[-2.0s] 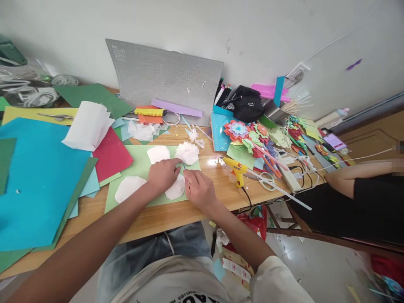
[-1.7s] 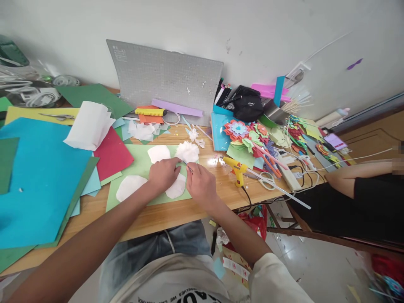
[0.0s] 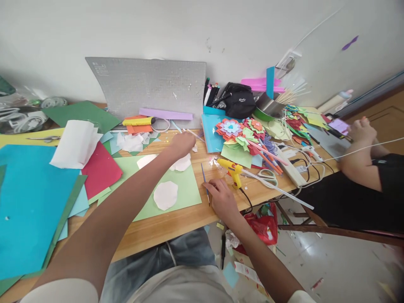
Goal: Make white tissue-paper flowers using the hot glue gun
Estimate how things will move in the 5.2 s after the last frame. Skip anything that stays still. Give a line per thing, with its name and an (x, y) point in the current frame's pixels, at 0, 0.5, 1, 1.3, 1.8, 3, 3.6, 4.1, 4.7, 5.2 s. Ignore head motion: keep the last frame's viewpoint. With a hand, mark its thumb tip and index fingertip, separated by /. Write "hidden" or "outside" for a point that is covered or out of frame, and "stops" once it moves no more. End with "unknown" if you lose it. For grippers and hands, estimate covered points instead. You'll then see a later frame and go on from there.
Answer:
yellow hot glue gun: (233, 170) (233, 170) (233, 170) (233, 170) (233, 170) (233, 170) (233, 168) (202, 146) (202, 142) (204, 143)
small white tissue piece: hidden (180, 150) (176, 173) (175, 179) (174, 183) (175, 160) (176, 151) (179, 161) (179, 156) (179, 151)
left hand: (188, 145)/(191, 148) (183, 153)/(181, 154) (178, 173)/(177, 170) (178, 182)/(178, 180) (175, 183)/(173, 186) (174, 162)/(174, 165) (175, 152)/(176, 154) (174, 167)/(180, 165) (175, 163)/(181, 160) (176, 153)/(178, 154)
right hand: (213, 191)/(203, 185) (211, 184)/(205, 178) (177, 177)/(174, 175) (178, 181)/(176, 182) (175, 183)/(173, 186) (236, 189)/(243, 182) (231, 178)/(234, 180) (199, 153)/(197, 156) (197, 147)/(197, 151) (198, 148)/(198, 151)

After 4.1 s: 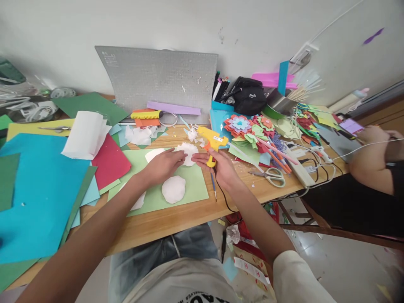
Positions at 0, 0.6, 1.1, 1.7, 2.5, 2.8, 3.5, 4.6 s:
yellow hot glue gun: (213, 141) (212, 137) (214, 138) (214, 137) (211, 152) (204, 152) stops
small white tissue piece: (187, 155) (187, 151) (187, 145) (188, 145) (185, 141) stops
left hand: (183, 161)/(188, 159) (183, 157)/(189, 155) (185, 147)/(186, 148) (187, 146)/(187, 148) (184, 142)/(183, 145) stops
right hand: (209, 147)/(207, 150) (206, 142)/(206, 145) (207, 143)/(207, 146) (208, 144)/(207, 143) (210, 157)/(208, 162) (204, 157)/(204, 163) (203, 158)/(204, 164) (203, 159)/(208, 167)

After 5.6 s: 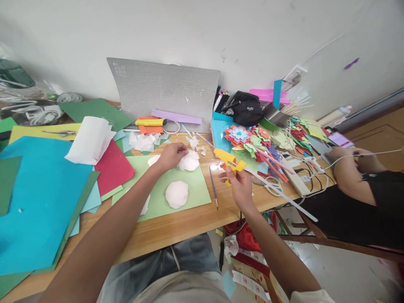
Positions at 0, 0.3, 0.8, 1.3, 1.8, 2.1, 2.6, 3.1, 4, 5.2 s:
yellow hot glue gun: (230, 162) (239, 168) (234, 168) stops
thin blue paintbrush: (213, 187) (213, 187) (213, 187) (213, 187) (216, 183) (225, 182) (217, 164) (209, 158) stops
right hand: (228, 167)/(222, 167) (236, 173)/(235, 175) (232, 175)/(232, 177) (249, 191)/(250, 187) (221, 193)/(221, 193) (229, 194)/(223, 191) (220, 166)/(213, 165) (211, 160)/(204, 159) (207, 156)/(201, 158) (211, 157)/(206, 158)

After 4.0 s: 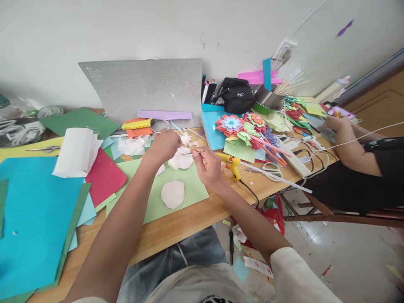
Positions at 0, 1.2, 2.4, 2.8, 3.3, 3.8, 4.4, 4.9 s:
thin blue paintbrush: (194, 152) (196, 152) (208, 174) stops
small white tissue piece: hidden hidden hidden (184, 135) (181, 137) (180, 136) (177, 162) (174, 168)
right hand: (196, 153)/(191, 156) (200, 153)/(195, 155) (215, 189)/(210, 183) (215, 189)/(210, 183) (215, 189)/(210, 183) (215, 188)/(212, 181) (183, 157)/(178, 157) (175, 163)/(173, 165)

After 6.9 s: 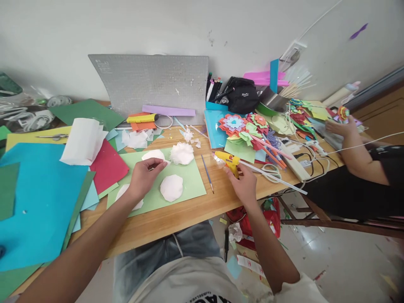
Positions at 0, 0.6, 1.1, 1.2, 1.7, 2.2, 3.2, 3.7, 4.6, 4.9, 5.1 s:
yellow hot glue gun: (229, 161) (207, 160) (195, 158) (195, 157) (196, 157) (197, 156) (227, 158) (231, 162) stops
small white tissue piece: (169, 162) (169, 163) (168, 164) (169, 164) (169, 164) (169, 164) (169, 164) (178, 159) (176, 148) (178, 149) (173, 147)
left hand: (168, 163)/(165, 166) (169, 164)/(166, 167) (169, 165)/(167, 167) (169, 165)/(167, 167) (169, 165)/(167, 168) (169, 165)/(167, 168) (169, 165)/(167, 168) (178, 158)/(176, 161) (175, 148)/(175, 151) (175, 149)/(174, 151) (171, 147)/(170, 149)
right hand: (229, 169)/(233, 165) (207, 169)/(205, 167) (195, 163)/(197, 168) (195, 162)/(198, 167) (195, 162)/(198, 167) (196, 162)/(199, 166) (226, 164)/(224, 160) (229, 167)/(229, 164) (229, 191)/(229, 187) (210, 173)/(213, 173) (214, 174)/(214, 175)

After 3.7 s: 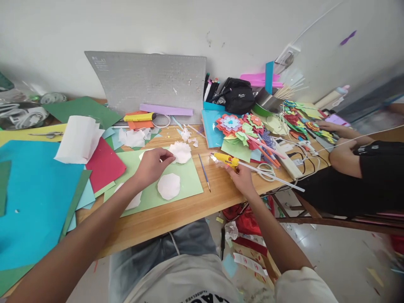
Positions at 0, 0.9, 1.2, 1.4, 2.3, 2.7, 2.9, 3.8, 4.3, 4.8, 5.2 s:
thin blue paintbrush: (205, 173) (205, 173) (203, 164) (204, 165) (191, 154) stops
small white tissue piece: (175, 157) (174, 147) (175, 147) (170, 146) (175, 150) (177, 149) (178, 147) (178, 149) (178, 149) hidden hidden
left hand: (176, 156)/(173, 160) (172, 146)/(173, 150) (172, 147)/(171, 150) (168, 146)/(167, 148) (172, 148)/(171, 151) (175, 149)/(173, 151) (177, 148)/(175, 150) (177, 148)/(174, 150) (176, 148)/(174, 151) (176, 144)/(173, 150) (162, 144)/(163, 149)
right hand: (225, 165)/(225, 163) (225, 189)/(225, 185) (207, 171)/(209, 172) (211, 173)/(211, 173) (188, 155)/(184, 157) (191, 153)/(187, 156) (191, 152)/(187, 154) (190, 154)/(185, 155) (191, 154)/(186, 157) stops

